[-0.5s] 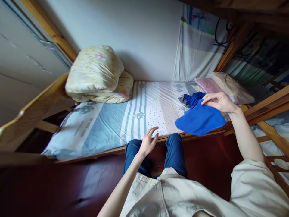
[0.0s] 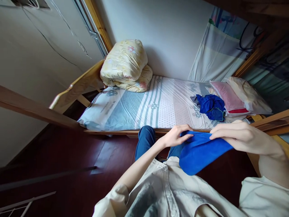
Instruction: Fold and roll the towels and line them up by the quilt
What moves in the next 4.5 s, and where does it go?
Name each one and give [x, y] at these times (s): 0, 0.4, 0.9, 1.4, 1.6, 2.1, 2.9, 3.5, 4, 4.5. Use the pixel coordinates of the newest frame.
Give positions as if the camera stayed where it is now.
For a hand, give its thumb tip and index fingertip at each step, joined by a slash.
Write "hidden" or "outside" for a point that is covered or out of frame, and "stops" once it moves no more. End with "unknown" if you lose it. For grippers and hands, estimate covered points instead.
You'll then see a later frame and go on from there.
blue towel: [202, 151] [196, 126] [181, 128] [202, 128] [205, 128] [218, 134] [164, 111] [157, 126] [158, 94] [161, 103]
left hand: [192, 136]/[192, 135] [159, 120]/[166, 116] [128, 120]/[134, 117] [128, 127]/[132, 128] [165, 132]/[168, 129] [178, 135]/[176, 137] [107, 103]/[109, 107] [110, 110]/[108, 110] [122, 81]/[122, 82] [128, 108]/[132, 109]
right hand: [218, 136]/[206, 141] [233, 110]/[225, 108] [222, 134]/[228, 131] [225, 111]/[223, 113] [220, 113]/[218, 115] [242, 114]/[237, 116] [219, 116]/[218, 118] [212, 116]/[211, 117] [202, 95]/[200, 94] [190, 113]/[188, 113]

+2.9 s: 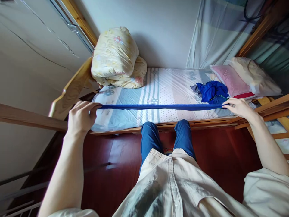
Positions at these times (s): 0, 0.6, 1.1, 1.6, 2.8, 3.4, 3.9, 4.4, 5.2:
blue towel: [162, 107] [157, 123] [154, 88] [159, 97] [156, 103] stops
left hand: [99, 105]/[103, 108] [105, 112]/[103, 111] [112, 78]/[113, 79] [127, 106]/[131, 106] [144, 111]/[145, 108] [145, 114]/[144, 110] stops
right hand: [223, 104]/[222, 107] [215, 105]/[213, 106] [202, 83]/[200, 82] [192, 104]/[189, 104] [170, 108]/[169, 105] [157, 111]/[155, 107] [179, 109]/[178, 106] [186, 108]/[186, 105] [157, 113]/[158, 109]

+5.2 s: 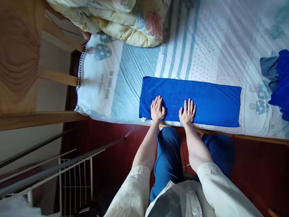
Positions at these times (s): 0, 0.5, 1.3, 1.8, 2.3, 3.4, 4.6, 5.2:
left hand: [163, 105]/[162, 96] [181, 107]/[184, 99] [165, 101]/[169, 94] [152, 82]/[150, 74] [173, 96]/[174, 87] stops
right hand: [182, 108]/[185, 99] [183, 108]/[185, 100] [182, 108]/[185, 100] [182, 108]/[185, 100] [182, 108]/[185, 100] [232, 90]/[233, 85] [194, 89]/[193, 80] [187, 83]/[190, 82]

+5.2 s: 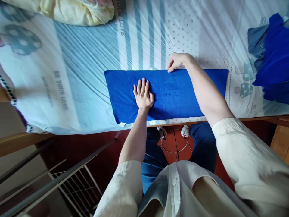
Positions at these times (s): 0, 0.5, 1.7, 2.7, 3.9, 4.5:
blue towel: [167, 95] [170, 95] [172, 100] hidden outside [243, 108]
left hand: [153, 91]/[148, 80] [179, 127]/[180, 117] [176, 131]/[177, 132] unknown
right hand: [165, 73]/[169, 70] [163, 71]/[166, 69] [168, 68]/[173, 65] unknown

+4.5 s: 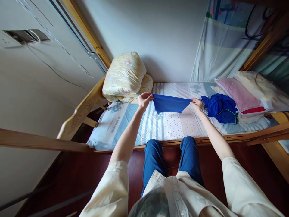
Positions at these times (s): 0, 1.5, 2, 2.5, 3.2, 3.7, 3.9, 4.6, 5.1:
blue towel: [171, 104] [172, 123] stops
left hand: [154, 95]/[151, 95] [157, 138]/[157, 137] [162, 127]/[160, 130] [161, 114]/[160, 115] [160, 111]/[160, 112] [160, 120]/[157, 118] [160, 130]/[158, 127] [158, 138]/[160, 136] [157, 138]/[159, 138]
right hand: [189, 102]/[189, 100] [185, 136]/[185, 135] [183, 129]/[184, 129] [180, 116]/[180, 116] [182, 112]/[182, 113] [182, 120]/[183, 119] [182, 128]/[184, 128] [184, 136]/[185, 134] [184, 136]/[185, 135]

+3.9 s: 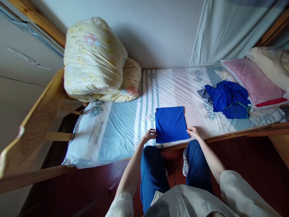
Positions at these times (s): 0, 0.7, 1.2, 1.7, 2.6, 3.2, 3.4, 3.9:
left hand: [158, 134]/[155, 130] [157, 144]/[158, 141] [155, 144]/[157, 143] [162, 128]/[162, 121] [166, 135]/[164, 128] [158, 147]/[157, 142] [160, 145]/[158, 140] [157, 141]/[158, 141]
right hand: [184, 129]/[187, 128] [187, 138]/[188, 136] [187, 139]/[188, 137] [175, 123]/[176, 118] [179, 130]/[177, 124] [187, 139]/[188, 135] [188, 137]/[189, 135] [188, 136]/[188, 134]

